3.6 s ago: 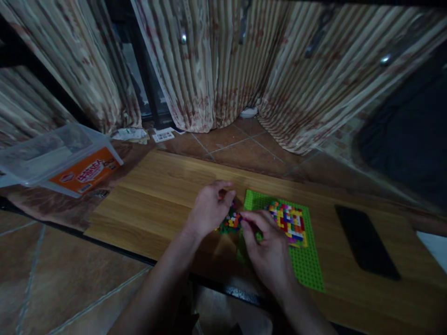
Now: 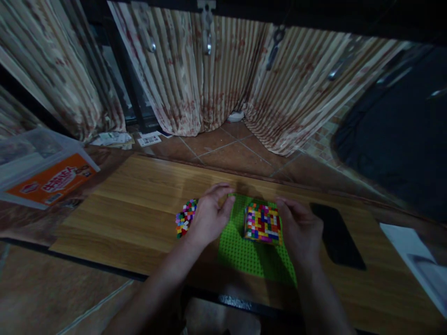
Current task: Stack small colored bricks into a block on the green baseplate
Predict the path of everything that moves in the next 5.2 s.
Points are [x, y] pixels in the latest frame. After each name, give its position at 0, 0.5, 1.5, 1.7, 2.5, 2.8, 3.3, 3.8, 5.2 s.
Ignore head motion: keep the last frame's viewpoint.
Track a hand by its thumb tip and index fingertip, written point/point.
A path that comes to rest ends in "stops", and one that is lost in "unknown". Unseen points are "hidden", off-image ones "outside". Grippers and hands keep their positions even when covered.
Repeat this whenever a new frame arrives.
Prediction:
purple brick: hidden hidden [232, 214] [236, 215] [241, 209] [237, 206] [236, 208] [235, 205] [264, 208]
green brick: hidden hidden hidden [239, 214] [247, 208] hidden hidden hidden hidden
left hand: [233, 198]/[237, 192] [216, 189]/[220, 186] [232, 204]/[236, 206] [242, 210]/[244, 211] [243, 207]/[244, 206] [236, 206]/[241, 205] [237, 209]/[239, 210] [236, 208]/[239, 208] [258, 209]/[265, 208]
right hand: [278, 202]/[274, 202] [221, 234]/[214, 235] [234, 221]/[234, 209] [239, 219]/[239, 207] [254, 212]/[250, 206] [275, 206]/[270, 203] [266, 211]/[262, 209] [261, 209]/[264, 204] [269, 205]/[270, 202]

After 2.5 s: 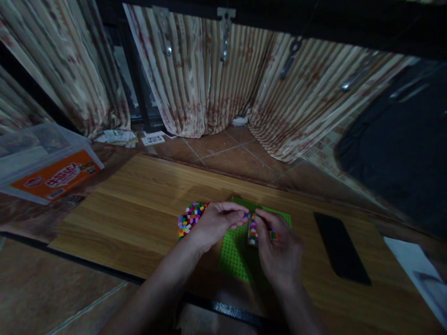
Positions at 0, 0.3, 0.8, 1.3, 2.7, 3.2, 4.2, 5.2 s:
purple brick: [247, 215] [242, 212] [241, 213] [240, 211] [269, 215] hidden hidden hidden
left hand: [249, 214]/[250, 213] [242, 212]/[247, 212] [242, 215]/[244, 216] [240, 214]/[244, 214] [263, 216]/[270, 216] [261, 216]/[263, 211] [254, 204]/[254, 198] [213, 193]/[215, 193]
right hand: [260, 219]/[255, 212] [281, 214]/[276, 210] [271, 218]/[267, 216] [266, 216]/[269, 211] [275, 213]/[275, 209] [270, 214]/[269, 208] [278, 209]/[274, 208] [224, 238]/[215, 237]

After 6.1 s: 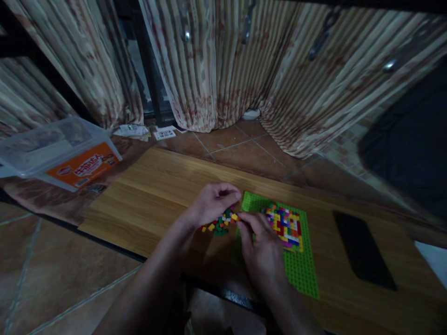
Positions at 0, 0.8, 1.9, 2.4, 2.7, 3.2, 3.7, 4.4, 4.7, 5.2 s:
yellow brick: [234, 217] [264, 207] [255, 200] [255, 201] [255, 201] [257, 201] [263, 206] [268, 206] [268, 207] hidden
left hand: [241, 197]/[242, 199] [268, 211]/[268, 213] [259, 205]/[259, 209] [259, 206]/[258, 209] [259, 206]/[258, 211] [259, 206]/[259, 210] [264, 208]/[265, 215] [269, 209]/[273, 208] [268, 209]/[274, 208] [262, 207]/[266, 207]
right hand: [243, 222]/[236, 218] [277, 215]/[272, 203] [281, 212]/[274, 207] [283, 207]/[277, 204] [279, 206]/[274, 205] [278, 207]/[273, 206] [282, 209]/[278, 202] [272, 212]/[266, 204] [272, 213]/[268, 204] [294, 208]/[286, 204]

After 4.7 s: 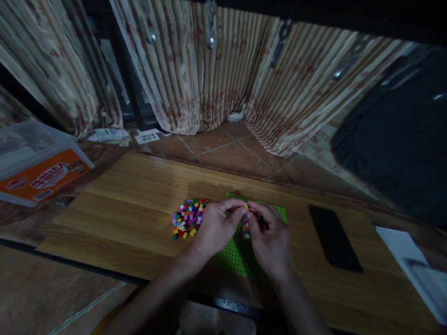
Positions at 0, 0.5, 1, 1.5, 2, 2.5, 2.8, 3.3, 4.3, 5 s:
left hand: [246, 210]/[252, 208] [242, 208]/[245, 208] [243, 211]/[249, 211] [244, 212]/[249, 212] [247, 210]/[251, 210] [247, 208]/[252, 207] [248, 208]/[252, 203] [246, 209]/[253, 202] [189, 210]/[190, 209] [235, 209]/[237, 205]
right hand: [250, 213]/[246, 205] [270, 207]/[264, 203] [256, 211]/[251, 207] [258, 211]/[253, 209] [258, 211]/[253, 209] [262, 207]/[256, 205] [262, 213]/[251, 206] [262, 214]/[249, 210] [266, 210]/[259, 205] [251, 213]/[248, 203]

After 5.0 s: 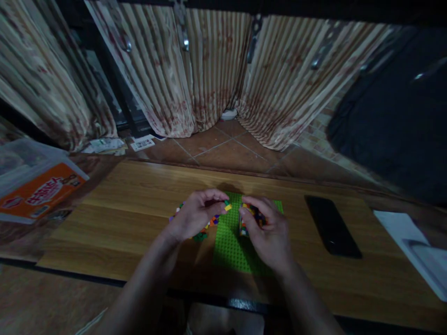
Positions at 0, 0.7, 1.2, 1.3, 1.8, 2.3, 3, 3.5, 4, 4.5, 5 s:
yellow brick: [228, 207] [246, 205] [253, 201] [259, 200] [245, 207] stops
green brick: [227, 202] [242, 202] [237, 197] [232, 195] hidden hidden hidden hidden [245, 209] stops
left hand: [228, 208]/[230, 203] [242, 206]/[247, 205] [236, 203]/[238, 200] [232, 200]/[234, 199] [234, 204]/[236, 206] [238, 210]/[242, 213] [236, 208]/[240, 210] [239, 209]/[244, 209] [248, 210]/[247, 209] stops
right hand: [244, 210]/[241, 200] [246, 209]/[244, 198] [255, 205]/[251, 195] [261, 203]/[255, 195] [251, 209]/[246, 207] [251, 209]/[247, 206] [260, 214]/[244, 210] [258, 209]/[248, 203] [251, 211]/[240, 203] [250, 211]/[245, 206] [254, 211]/[247, 208]

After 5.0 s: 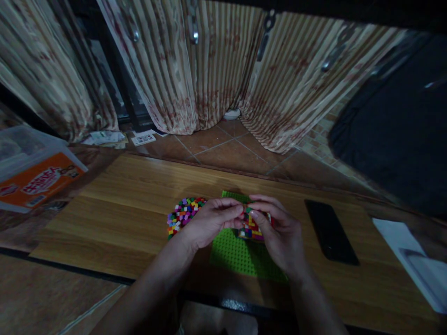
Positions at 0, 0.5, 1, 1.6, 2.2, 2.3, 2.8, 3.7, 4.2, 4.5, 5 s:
left hand: [247, 210]/[245, 210] [239, 202]/[237, 205] [239, 205]/[238, 206] [242, 209]/[242, 205] [249, 215]/[246, 201] [249, 215]/[246, 201] [230, 198]/[228, 194] [230, 202]/[228, 195] [213, 190]/[212, 186] [205, 186]/[204, 183] [201, 186]/[202, 184]
right hand: [255, 212]/[248, 208] [254, 211]/[253, 211] [255, 210]/[252, 212] [256, 210]/[253, 211] [248, 213]/[239, 206] [250, 213]/[241, 208] [259, 211]/[255, 210] [253, 211]/[257, 211] [261, 206]/[262, 204] [204, 236]/[198, 237] [195, 239]/[189, 236]

